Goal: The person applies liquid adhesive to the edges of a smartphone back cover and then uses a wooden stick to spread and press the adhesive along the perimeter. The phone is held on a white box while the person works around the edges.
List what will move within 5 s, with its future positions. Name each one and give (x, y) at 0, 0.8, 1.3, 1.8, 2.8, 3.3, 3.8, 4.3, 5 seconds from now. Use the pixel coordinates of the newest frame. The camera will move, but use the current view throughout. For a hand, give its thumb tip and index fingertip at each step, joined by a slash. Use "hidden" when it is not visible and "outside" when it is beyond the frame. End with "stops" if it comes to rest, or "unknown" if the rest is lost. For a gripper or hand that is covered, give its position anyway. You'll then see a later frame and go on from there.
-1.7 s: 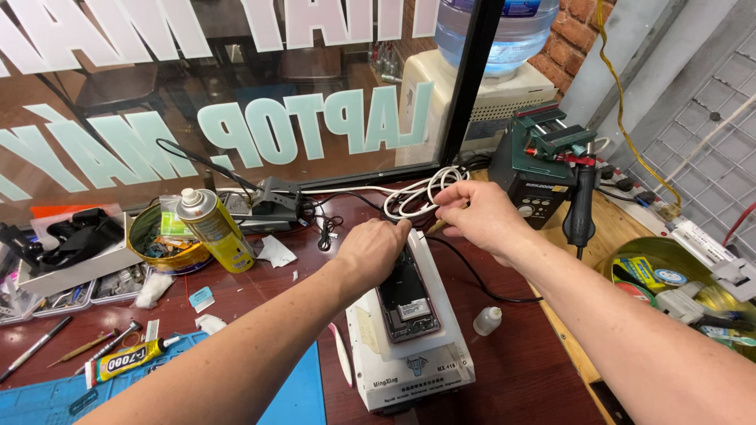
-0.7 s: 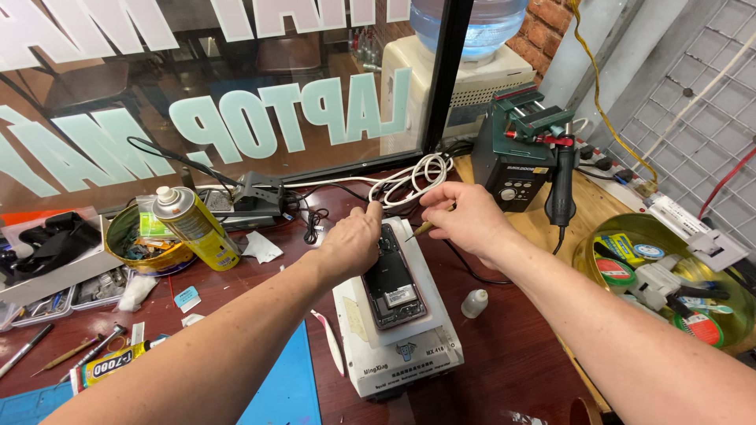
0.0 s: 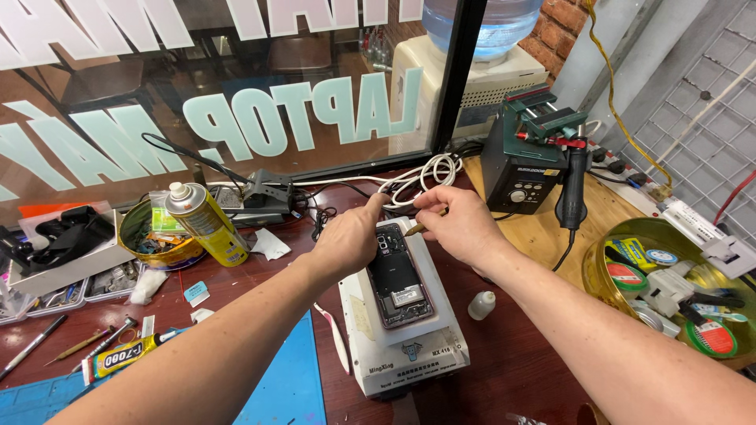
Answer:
thin brown-handled scraping tool: (417, 229) (416, 235) (389, 219) (386, 220) (376, 214) (390, 218) (391, 216) (384, 222) (365, 218)
left hand: (366, 232)/(382, 199) (371, 237)/(382, 210) (360, 244)/(349, 230) (362, 256)/(347, 234) (356, 235)/(354, 211) (361, 238)/(378, 207) (371, 265)/(340, 237) (380, 274)/(354, 228) (383, 273)/(355, 227)
right hand: (419, 215)/(414, 208) (419, 217)/(415, 212) (390, 211)/(385, 197) (386, 210)/(382, 196) (380, 200)/(367, 197) (396, 206)/(390, 198) (392, 206)/(385, 197) (383, 211)/(376, 202) (369, 210)/(358, 208)

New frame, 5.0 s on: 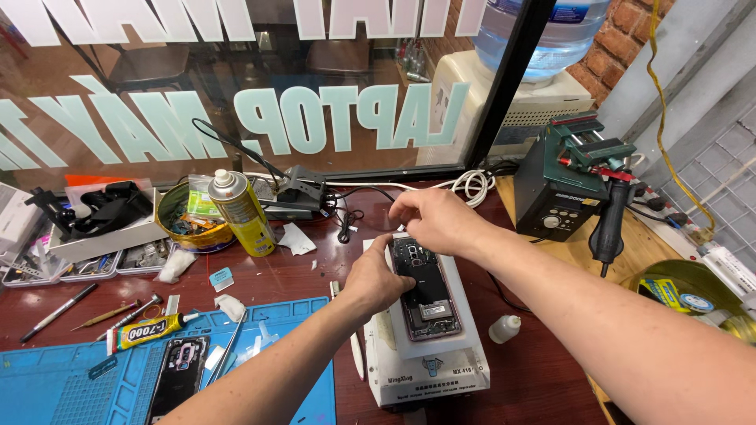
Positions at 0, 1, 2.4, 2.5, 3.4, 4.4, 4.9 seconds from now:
thin brown-handled scraping tool: (402, 228) (403, 228) (442, 226) (443, 231) (456, 232) (449, 226) (437, 230)
left hand: (412, 286)/(388, 236) (411, 286)/(388, 236) (390, 247)/(400, 223) (398, 237)/(412, 211) (420, 242)/(438, 221) (384, 222)/(381, 193) (367, 267)/(362, 239)
right hand: (407, 221)/(395, 218) (410, 221)/(392, 215) (446, 217)/(442, 208) (447, 219)/(441, 210) (466, 223)/(456, 213) (458, 215)/(453, 205) (446, 215)/(436, 205)

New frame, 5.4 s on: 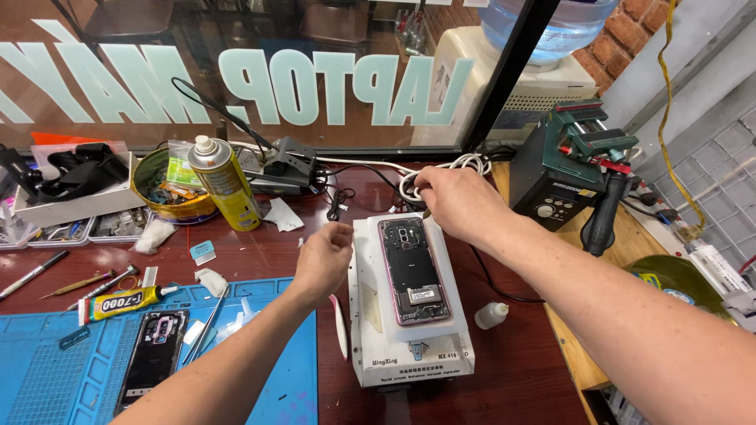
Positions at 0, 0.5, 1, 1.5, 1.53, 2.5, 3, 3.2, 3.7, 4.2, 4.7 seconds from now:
thin brown-handled scraping tool: (426, 214) (424, 215) (427, 212) (428, 207) (429, 207) (433, 207) (463, 202) (475, 211) (484, 211) (465, 225) (451, 230)
left hand: (353, 252)/(350, 233) (369, 265)/(342, 232) (354, 236)/(345, 223) (385, 243)/(378, 222) (385, 243)/(378, 222) (408, 214)/(415, 188) (422, 216)/(444, 186) (430, 219)/(445, 204) (426, 231)/(439, 206) (421, 210)/(419, 185) (356, 230)/(348, 200)
right hand: (425, 192)/(419, 186) (417, 189)/(411, 188) (426, 190)/(417, 188) (415, 193)/(407, 187) (416, 194)/(406, 187) (438, 199)/(418, 191) (471, 191)/(456, 180) (487, 196)/(474, 184) (493, 198)/(482, 187) (476, 207)/(463, 198) (463, 215)/(449, 206)

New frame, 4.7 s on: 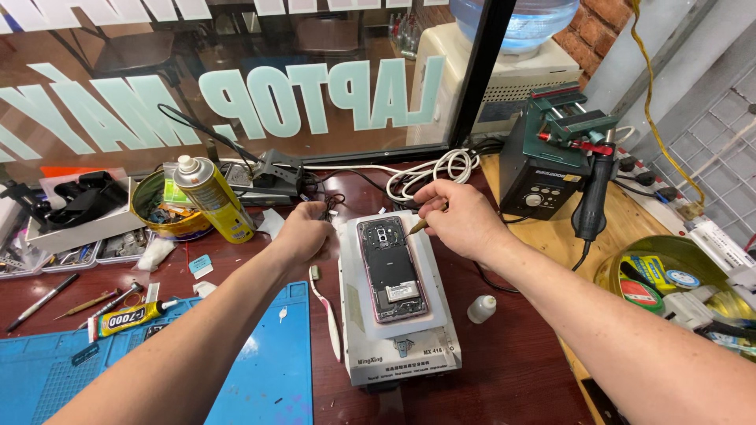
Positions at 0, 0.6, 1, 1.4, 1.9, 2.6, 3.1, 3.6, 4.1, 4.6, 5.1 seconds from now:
thin brown-handled scraping tool: (421, 226) (409, 228) (402, 230) (396, 229) (399, 227) (402, 226) (404, 224) (402, 227) (406, 223) (452, 228) (461, 226)
left hand: (333, 233)/(326, 205) (344, 258)/(339, 224) (341, 258)/(338, 227) (342, 260)/(338, 231) (332, 263)/(334, 233) (345, 225)/(345, 206) (378, 252)/(376, 241) (390, 234)/(385, 202) (387, 233)/(383, 185) (403, 237)/(437, 200) (399, 241)/(413, 220)
right hand: (431, 210)/(417, 202) (399, 218)/(403, 208) (399, 218)/(393, 207) (388, 208)/(378, 195) (387, 210)/(374, 206) (389, 209)/(379, 206) (399, 211)/(383, 203) (405, 217)/(385, 210) (409, 210)/(396, 206) (451, 212)/(446, 211) (461, 213)/(456, 210)

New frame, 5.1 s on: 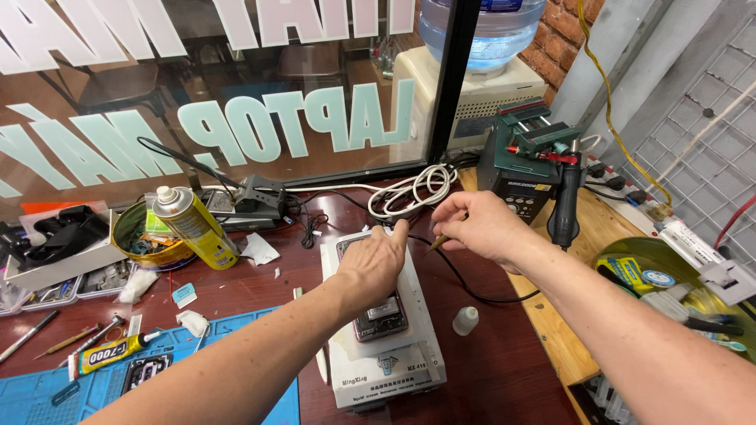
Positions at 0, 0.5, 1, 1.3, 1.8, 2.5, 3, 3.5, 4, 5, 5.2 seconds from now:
thin brown-handled scraping tool: (439, 242) (411, 245) (363, 248) (360, 249) (360, 250) (356, 248) (358, 245) (360, 248) (353, 248) (387, 238) (394, 237)
left hand: (381, 260)/(394, 239) (335, 233)/(329, 204) (312, 282)/(305, 258) (317, 279)/(314, 254) (325, 272)/(327, 256) (327, 287)/(333, 282) (327, 261)/(329, 259) (343, 265)/(344, 258) (344, 266)/(344, 259) (357, 268)/(361, 259) (361, 262)/(368, 253)
right hand: (439, 229)/(434, 226) (412, 232)/(409, 224) (357, 240)/(357, 229) (356, 240)/(354, 229) (355, 242)/(351, 232) (355, 236)/(352, 230) (357, 235)/(352, 229) (357, 235)/(354, 228) (349, 242)/(341, 231) (387, 227)/(384, 219) (393, 226)/(391, 218)

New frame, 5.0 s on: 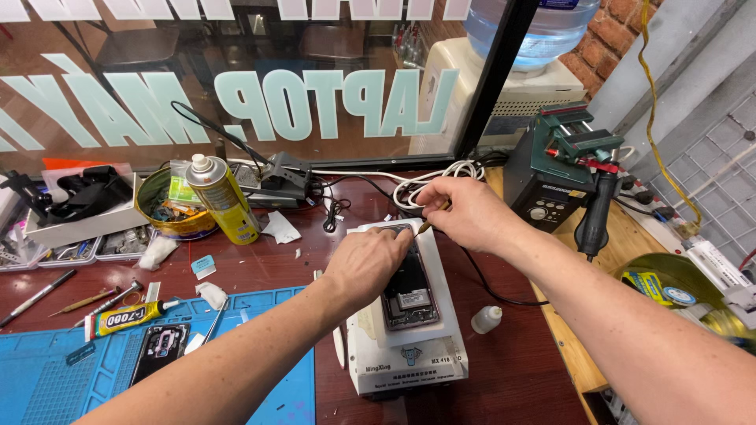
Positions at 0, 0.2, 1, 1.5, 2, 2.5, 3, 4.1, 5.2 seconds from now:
thin brown-handled scraping tool: (425, 226) (432, 226) (429, 227) (400, 224) (394, 227) hidden hidden hidden (400, 215)
left hand: (392, 253)/(396, 244) (395, 248)/(402, 239) (386, 249)/(390, 225) (350, 256)/(348, 232) (354, 258)/(357, 237) (354, 265)/(354, 243) (346, 259)/(351, 242) (376, 251)/(371, 237) (351, 233)/(350, 218)
right hand: (426, 215)/(423, 207) (433, 214)/(431, 206) (432, 213)/(429, 204) (403, 214)/(398, 203) (397, 218)/(392, 208) (378, 211)/(376, 202) (372, 216)/(356, 211) (370, 213)/(358, 204) (404, 200)/(395, 191)

